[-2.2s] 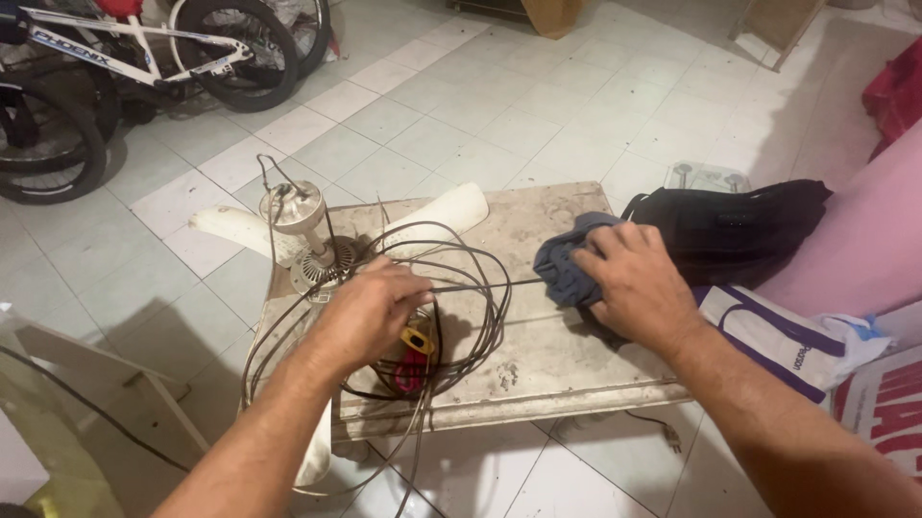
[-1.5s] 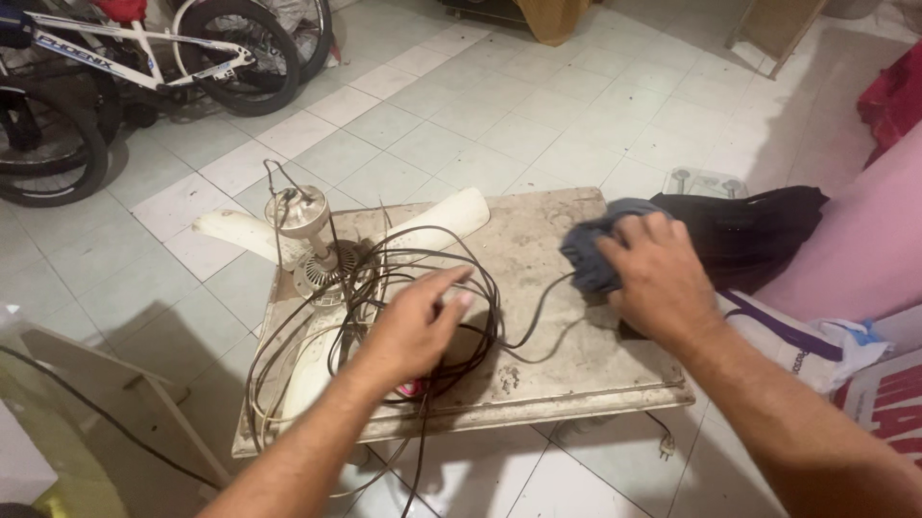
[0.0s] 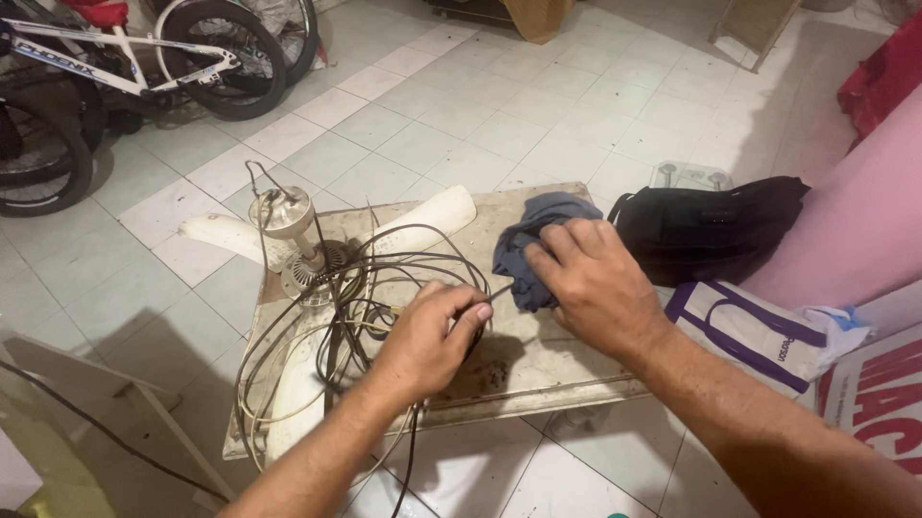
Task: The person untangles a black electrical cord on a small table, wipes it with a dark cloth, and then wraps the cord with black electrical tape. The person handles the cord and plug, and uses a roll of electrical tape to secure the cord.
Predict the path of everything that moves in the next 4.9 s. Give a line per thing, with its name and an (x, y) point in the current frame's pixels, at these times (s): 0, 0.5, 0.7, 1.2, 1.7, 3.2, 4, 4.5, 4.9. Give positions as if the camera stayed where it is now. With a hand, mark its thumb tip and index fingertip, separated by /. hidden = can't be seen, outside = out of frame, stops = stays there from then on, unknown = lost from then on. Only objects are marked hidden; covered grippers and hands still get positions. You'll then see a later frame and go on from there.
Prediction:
dark blue cloth: (533, 245) (672, 238) (666, 209) (546, 232) (528, 255) (617, 284) (579, 349) (672, 268) (570, 200)
black electrical cord with beige plug: (425, 288) (425, 294) (429, 294) (445, 307) (425, 299) (427, 304) (423, 305) (438, 302) (434, 304)
left hand: (484, 314)/(481, 318) (399, 288)/(398, 287) (385, 283)/(392, 277) (455, 266)/(375, 205) (459, 301)/(464, 312) (467, 300)/(464, 315) (520, 360)/(511, 365) (428, 294)/(422, 312) (439, 326)/(438, 334)
right hand: (553, 301)/(534, 245) (695, 280)/(684, 230) (690, 244)/(676, 197) (559, 286)/(542, 233) (543, 313)/(528, 255) (655, 265)/(656, 240) (597, 318)/(579, 316) (676, 244)/(677, 229) (571, 235)/(578, 196)

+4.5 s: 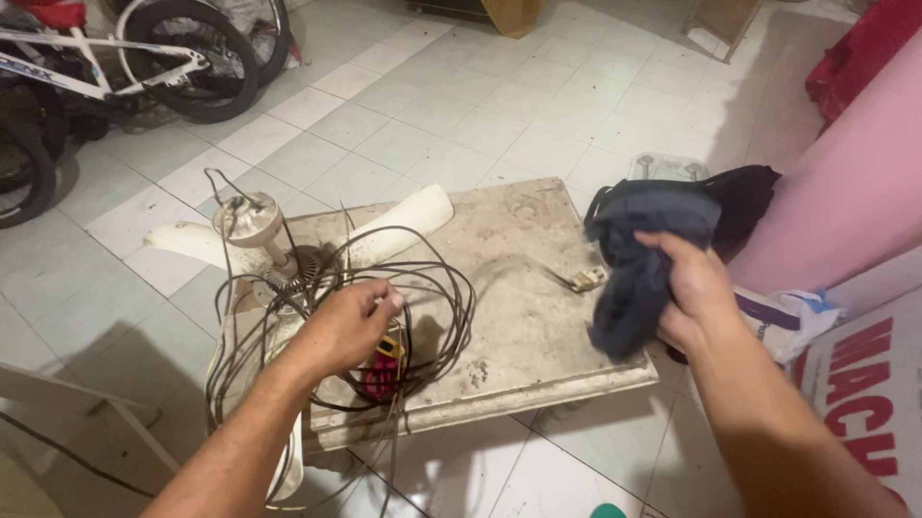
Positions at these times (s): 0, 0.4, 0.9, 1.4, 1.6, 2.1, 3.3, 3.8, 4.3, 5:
dark blue cloth: (641, 262) (541, 196) (528, 232) stops
black electrical cord with beige plug: (411, 305) (405, 308) (414, 313) (407, 307) (400, 309) (412, 308) (424, 301) (403, 297) (388, 293) (386, 298)
left hand: (399, 298)/(395, 316) (410, 330)/(411, 338) (404, 289)/(406, 293) (357, 217)/(352, 218) (398, 205)/(398, 205) (423, 363)/(412, 363) (536, 264)/(523, 249) (502, 236)/(510, 239) (494, 241)/(497, 238) (486, 241)/(495, 245)
right hand: (644, 237)/(645, 222) (544, 232)/(550, 192) (580, 287)/(586, 271) (579, 278)/(561, 268) (512, 305)/(495, 306) (559, 221)/(535, 234) (545, 259)/(520, 265) (519, 283)/(503, 281) (538, 270)/(508, 274) (524, 278)/(499, 273)

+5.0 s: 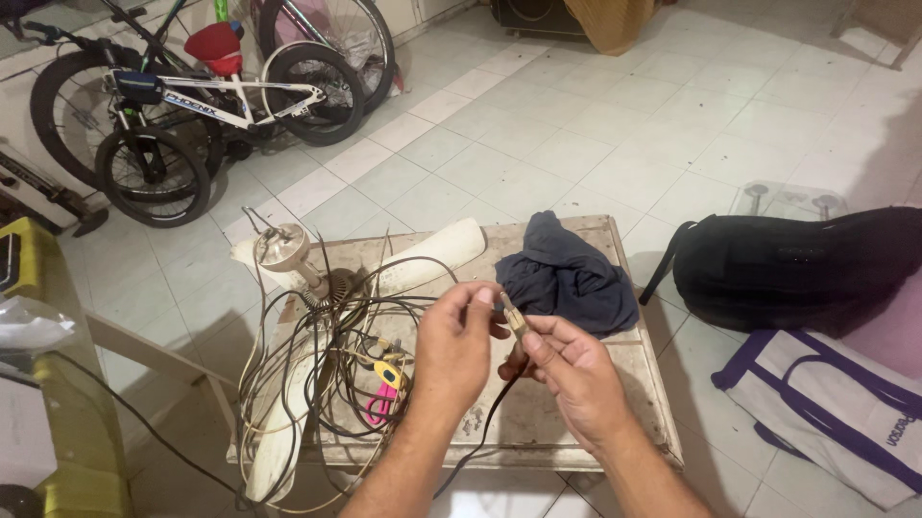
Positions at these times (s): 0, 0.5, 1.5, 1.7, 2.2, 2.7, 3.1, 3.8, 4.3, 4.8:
black electrical cord with beige plug: (382, 342) (385, 343) (389, 343) (389, 345) (394, 343) (402, 347) (407, 348) stops
left hand: (490, 293)/(504, 296) (504, 304)/(506, 302) (500, 307)/(512, 316) (501, 310)/(512, 313) (513, 314)/(517, 302) (517, 323)/(521, 295) (550, 344)/(539, 306) (557, 320)/(558, 319) (548, 318)/(544, 325) (545, 342)/(539, 336)
right hand: (530, 337)/(510, 325) (533, 340)/(527, 312) (545, 330)/(528, 330) (542, 328)/(534, 326) (528, 338)/(528, 325) (545, 333)/(536, 322) (560, 330)/(552, 324) (576, 326)/(562, 312) (557, 329)/(543, 317) (568, 315)/(553, 317)

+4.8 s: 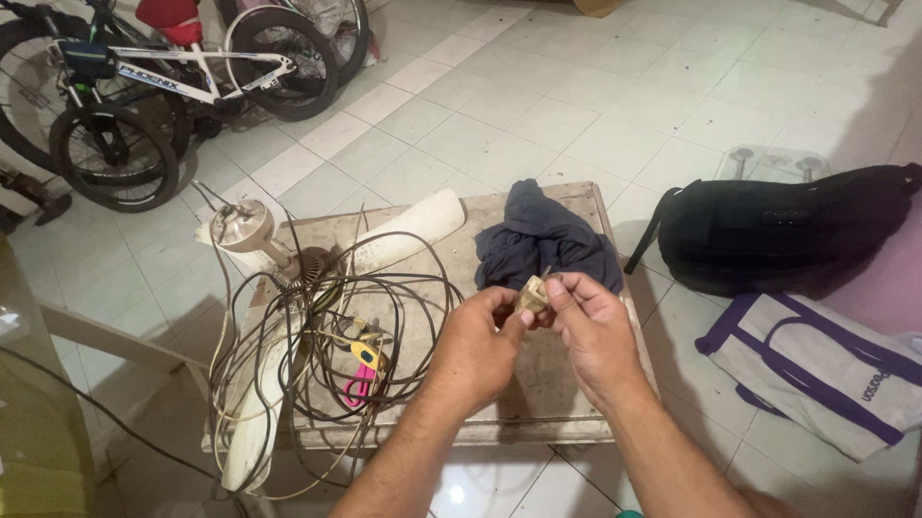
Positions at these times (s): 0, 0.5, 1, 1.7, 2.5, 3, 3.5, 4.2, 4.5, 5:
left hand: (531, 312)/(525, 306) (528, 307)/(520, 294) (520, 304)/(523, 286) (530, 300)/(529, 276) (532, 304)/(523, 267) (521, 307)/(509, 283) (519, 310)/(508, 289) (513, 301)/(518, 283) (503, 294)/(514, 281) (503, 290)/(506, 289)
right hand: (554, 283)/(539, 286) (561, 282)/(541, 273) (551, 298)/(544, 274) (549, 303)/(544, 277) (552, 297)/(545, 271) (541, 308)/(538, 274) (536, 310)/(530, 288) (544, 308)/(539, 291) (540, 310)/(535, 295) (529, 318)/(527, 304)

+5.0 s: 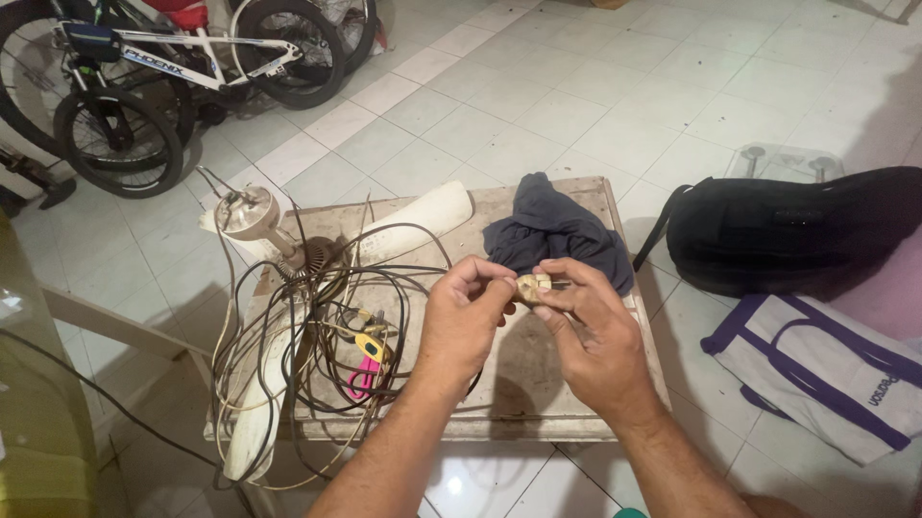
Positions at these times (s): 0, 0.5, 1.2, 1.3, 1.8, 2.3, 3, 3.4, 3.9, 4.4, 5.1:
left hand: (511, 282)/(514, 281) (506, 290)/(519, 272) (527, 309)/(537, 291) (529, 307)/(537, 291) (534, 314)/(545, 310) (529, 312)/(536, 315) (526, 312)/(537, 308) (518, 304)/(535, 310) (519, 303)/(536, 302) (523, 305)/(540, 307) (520, 299)/(525, 307)
right hand: (539, 311)/(538, 297) (542, 312)/(553, 281) (544, 308)/(541, 286) (545, 307)/(539, 289) (563, 291)/(548, 292) (555, 296)/(546, 293) (559, 285)/(552, 291) (560, 287)/(555, 292) (561, 287)/(543, 290) (564, 286)/(546, 291) (551, 285)/(554, 278)

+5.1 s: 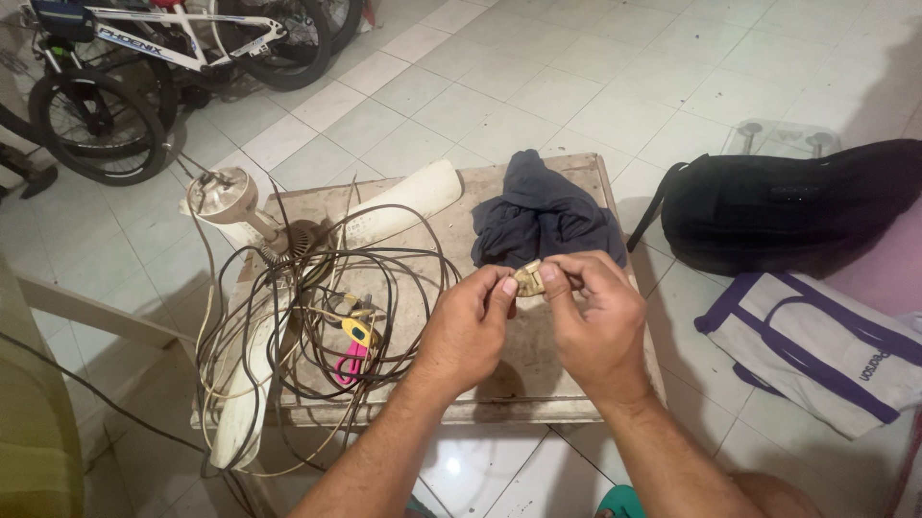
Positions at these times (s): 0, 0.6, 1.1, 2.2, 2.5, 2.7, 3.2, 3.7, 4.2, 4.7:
left hand: (512, 283)/(518, 290) (516, 287)/(509, 273) (515, 299)/(514, 292) (507, 297)/(508, 258) (503, 292)/(510, 256) (502, 295)/(512, 259) (509, 302)/(516, 273) (514, 301)/(529, 291) (516, 307)/(519, 289) (509, 311)/(504, 283)
right hand: (543, 268)/(547, 260) (548, 272)/(538, 244) (544, 286)/(539, 253) (524, 295)/(529, 269) (519, 303)/(530, 262) (519, 306)/(532, 262) (535, 287)/(524, 274) (547, 280)/(531, 279) (552, 274)/(536, 277) (561, 276)/(554, 256)

